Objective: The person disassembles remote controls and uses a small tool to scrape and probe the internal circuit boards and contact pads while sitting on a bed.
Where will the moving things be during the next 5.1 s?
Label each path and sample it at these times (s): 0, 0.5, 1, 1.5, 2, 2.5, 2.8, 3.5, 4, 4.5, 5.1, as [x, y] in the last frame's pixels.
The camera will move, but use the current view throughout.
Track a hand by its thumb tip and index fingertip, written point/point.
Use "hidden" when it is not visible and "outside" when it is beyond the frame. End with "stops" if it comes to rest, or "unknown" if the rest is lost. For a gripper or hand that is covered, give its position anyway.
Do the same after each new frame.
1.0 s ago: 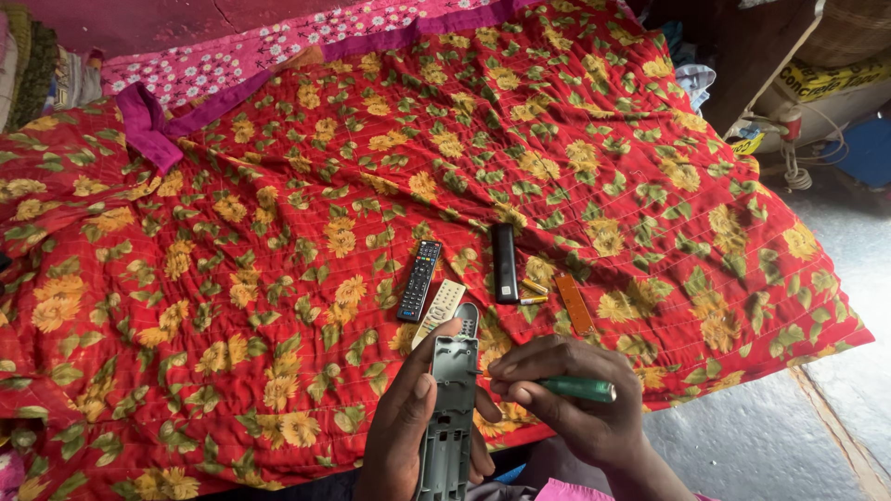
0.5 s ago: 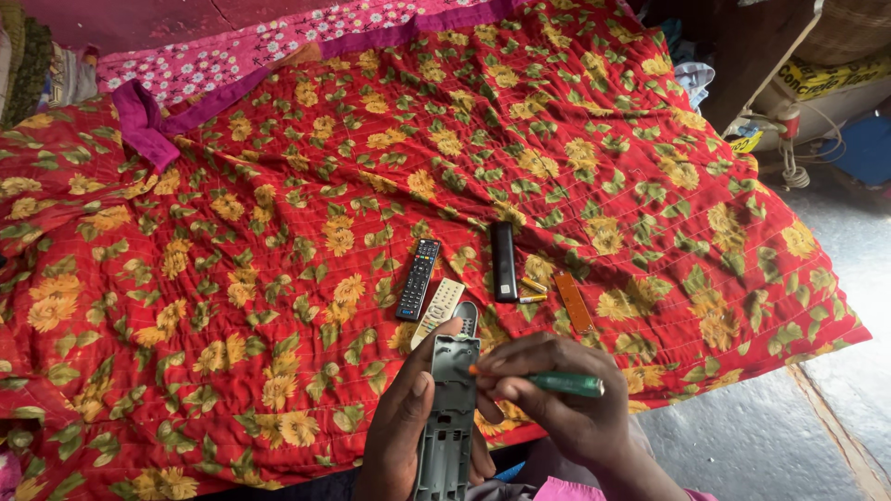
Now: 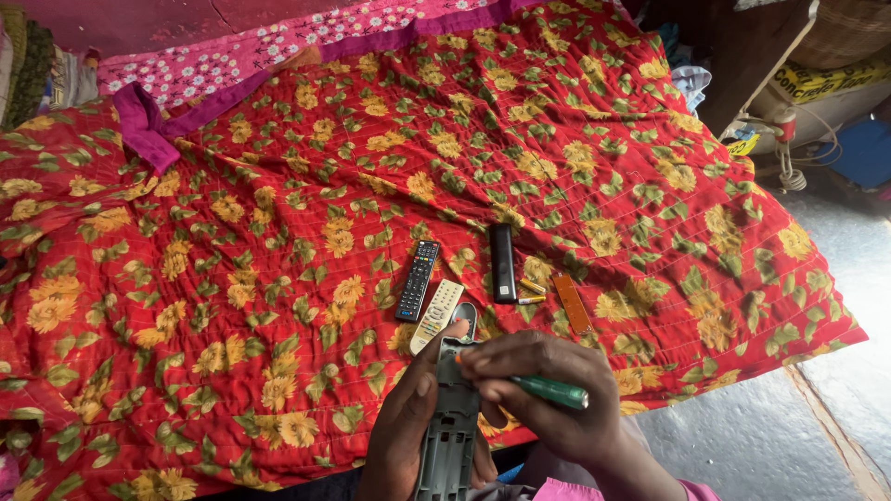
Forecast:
gray remote back casing: [451, 420] [449, 421] [447, 423] [451, 422] [450, 420] [440, 419] [470, 455] [498, 439] [491, 434] [475, 444] [461, 447]
green-handled screwdriver: [532, 383] [536, 390] [532, 391] [536, 378] [537, 384] [602, 360] [617, 360] [616, 375] [565, 446] [546, 455] [521, 449]
left hand: [419, 375]/[459, 327] [417, 373]/[459, 329] [413, 372]/[460, 332] [416, 372]/[462, 330] [417, 372]/[454, 327] [396, 365]/[444, 322] [433, 399]/[489, 361] [447, 425]/[498, 386] [448, 417]/[485, 372] [437, 404]/[475, 364] [421, 388]/[467, 363]
right hand: [489, 397]/[480, 373] [490, 394]/[488, 380] [488, 391]/[484, 376] [495, 376]/[497, 365] [487, 381]/[489, 364] [570, 353]/[556, 340] [591, 348]/[572, 340] [597, 363]/[569, 355] [517, 455]/[510, 409] [505, 445]/[491, 405] [492, 471]/[467, 403]

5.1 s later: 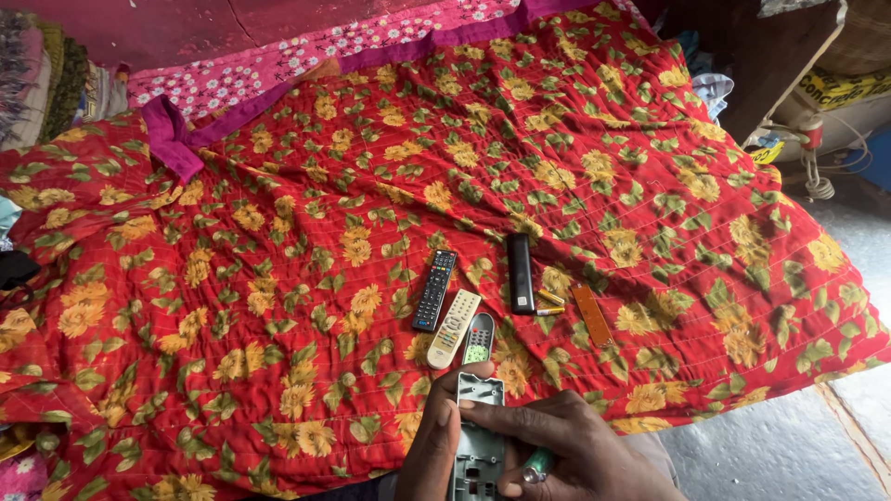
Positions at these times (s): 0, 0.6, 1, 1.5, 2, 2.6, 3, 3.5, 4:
gray remote back casing: [477, 459] [472, 460] [474, 466] [499, 473] [483, 475] [475, 478] [469, 479] [466, 471] [471, 469]
green-handled screwdriver: [539, 463] [528, 473] [591, 461] hidden hidden hidden outside [547, 495] [546, 469]
left hand: [438, 399]/[484, 375] [433, 392]/[482, 375] [432, 403]/[500, 393] [453, 440]/[526, 429] [439, 435]/[500, 404] [439, 407]/[493, 385] [432, 389]/[492, 380] [426, 398]/[473, 364] [430, 406]/[482, 375]
right hand: [508, 485]/[483, 416] [503, 485]/[468, 406] [525, 459]/[542, 442] [587, 482]/[585, 459] [513, 485]/[512, 439] outside/[480, 463] outside/[463, 459] [492, 482]/[488, 451] [490, 452]/[491, 416]

